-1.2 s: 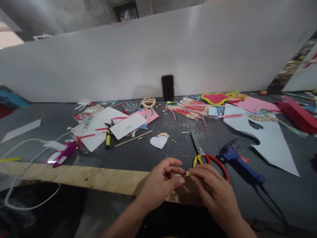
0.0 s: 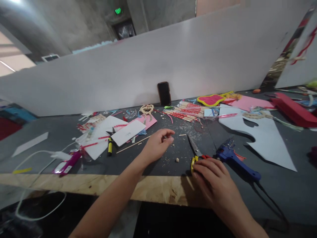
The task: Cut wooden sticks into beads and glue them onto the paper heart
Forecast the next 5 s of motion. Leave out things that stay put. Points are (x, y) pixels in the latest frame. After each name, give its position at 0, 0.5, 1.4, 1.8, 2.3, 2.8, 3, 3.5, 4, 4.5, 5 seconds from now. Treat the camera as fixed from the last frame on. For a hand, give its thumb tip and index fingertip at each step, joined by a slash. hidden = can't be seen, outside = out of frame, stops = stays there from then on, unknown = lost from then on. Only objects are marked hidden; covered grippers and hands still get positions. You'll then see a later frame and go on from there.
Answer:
blue hot glue gun: (236, 160) (236, 160) (236, 173) (211, 178) (211, 179) (211, 178) (211, 179) (217, 176) (227, 159) (233, 163) (233, 163)
tiny wooden bead: hidden hidden (174, 158) (174, 158) (175, 159) (175, 158) (175, 159) (173, 159) (168, 161) (166, 160) (168, 164)
left hand: (172, 139)/(175, 135) (174, 145)/(175, 147) (175, 157)/(175, 159) (174, 157)/(174, 158) (176, 158)/(176, 159) (176, 159)/(176, 160) (176, 158)/(176, 159) (174, 157)/(173, 159) (168, 160)/(168, 161) (165, 160)/(166, 161) (168, 162)/(170, 164)
right hand: (196, 175)/(192, 167) (238, 174)/(235, 162) (224, 185)/(221, 174) (207, 190)/(203, 183) (206, 194)/(202, 181) (205, 191)/(201, 182) (206, 192)/(201, 181) (213, 186)/(210, 172) (220, 162)/(222, 148) (177, 156)/(180, 159) (180, 165)/(180, 160)

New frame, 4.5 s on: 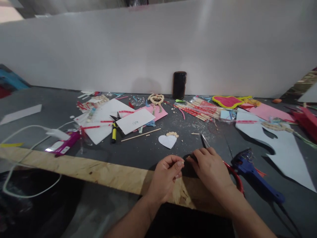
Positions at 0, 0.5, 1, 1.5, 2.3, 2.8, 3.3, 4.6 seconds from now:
small cluster of wooden beads: (194, 162) (199, 166) (202, 176) (204, 177) (202, 183) stops
tiny wooden bead: (183, 161) (187, 166) (199, 175) (200, 176) hidden hidden hidden hidden
left hand: (184, 161)/(182, 162) (188, 165)/(187, 166) (197, 173)/(196, 173) (198, 174)/(196, 175) (199, 180)/(199, 181) (199, 182)/(198, 183) (201, 182)/(198, 182) (203, 183)/(201, 187)
right hand: (191, 157)/(194, 161) (200, 170)/(198, 163) (204, 180)/(202, 172) (204, 180)/(204, 175) (204, 187)/(204, 183) (207, 187)/(204, 183) (205, 188)/(205, 181) (207, 191)/(204, 186)

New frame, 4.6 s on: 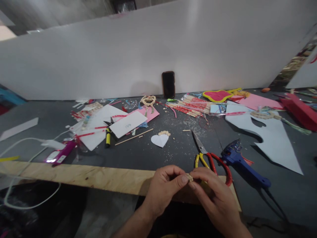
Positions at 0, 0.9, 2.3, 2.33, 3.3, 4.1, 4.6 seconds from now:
blue hot glue gun: (242, 165) (242, 165) (242, 165) (242, 165) hidden (217, 176) (218, 176)
small cluster of wooden beads: (190, 178) (190, 179) (179, 153) (179, 153) (179, 153) hidden hidden
left hand: (188, 176)/(188, 179) (187, 175)/(187, 179) (174, 138)/(175, 141) (174, 138)/(175, 141) (181, 156)/(180, 154) (181, 159)/(180, 158) (182, 159)/(180, 158)
right hand: (192, 183)/(190, 178) (192, 183)/(189, 176) (204, 168)/(202, 159) (207, 169)/(205, 160) unknown

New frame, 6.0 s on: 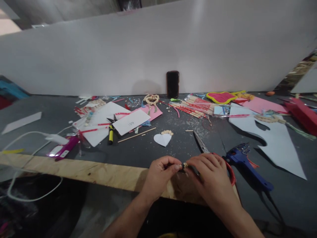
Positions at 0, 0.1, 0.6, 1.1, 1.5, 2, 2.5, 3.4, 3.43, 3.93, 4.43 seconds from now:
small cluster of wooden beads: (185, 165) (185, 166) (186, 169) (185, 169) (187, 171) (189, 175) (189, 181) (188, 181) (187, 181) (180, 167) (169, 149)
left hand: (180, 165)/(181, 165) (182, 166)/(182, 165) (185, 168)/(184, 167) (185, 168)/(181, 163) (187, 170)/(186, 171) (189, 173)/(190, 177) (191, 179)/(188, 185) (188, 177)/(191, 179) (188, 176)/(191, 178) (181, 165)/(180, 164) (168, 146)/(169, 145)
right hand: (188, 167)/(186, 165) (189, 168)/(187, 166) (189, 172)/(187, 168) (190, 173)/(187, 168) (193, 175)/(189, 170) (194, 179)/(191, 173) (195, 185)/(190, 181) (195, 186)/(188, 176) (195, 185)/(189, 176) (200, 171)/(191, 166) (195, 157)/(193, 139)

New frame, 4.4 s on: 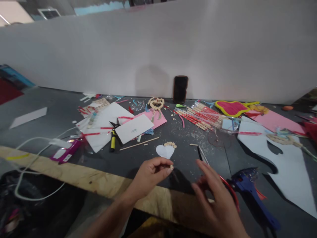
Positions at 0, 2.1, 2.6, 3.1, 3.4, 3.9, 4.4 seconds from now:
blue hot glue gun: (253, 195) hidden (212, 166) (210, 167) (200, 163) (202, 164) (215, 166)
small cluster of wooden beads: (171, 167) (174, 156) (175, 153) (175, 150) (173, 151) stops
left hand: (170, 169)/(172, 165) (172, 158)/(173, 154) (171, 151)/(173, 150) (175, 150)/(176, 151) (173, 151)/(174, 152) (172, 150)/(175, 149) (167, 146)/(170, 145)

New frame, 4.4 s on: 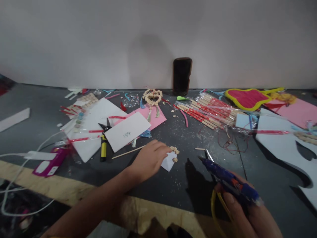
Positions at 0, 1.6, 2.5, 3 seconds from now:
blue hot glue gun: (231, 182) hidden (252, 192) (233, 199)
small cluster of wooden beads: (175, 159) (175, 159) (175, 159) (186, 173)
left hand: (167, 155)/(172, 153) (156, 201)/(163, 181) (175, 186)/(180, 180) (186, 177)/(188, 175)

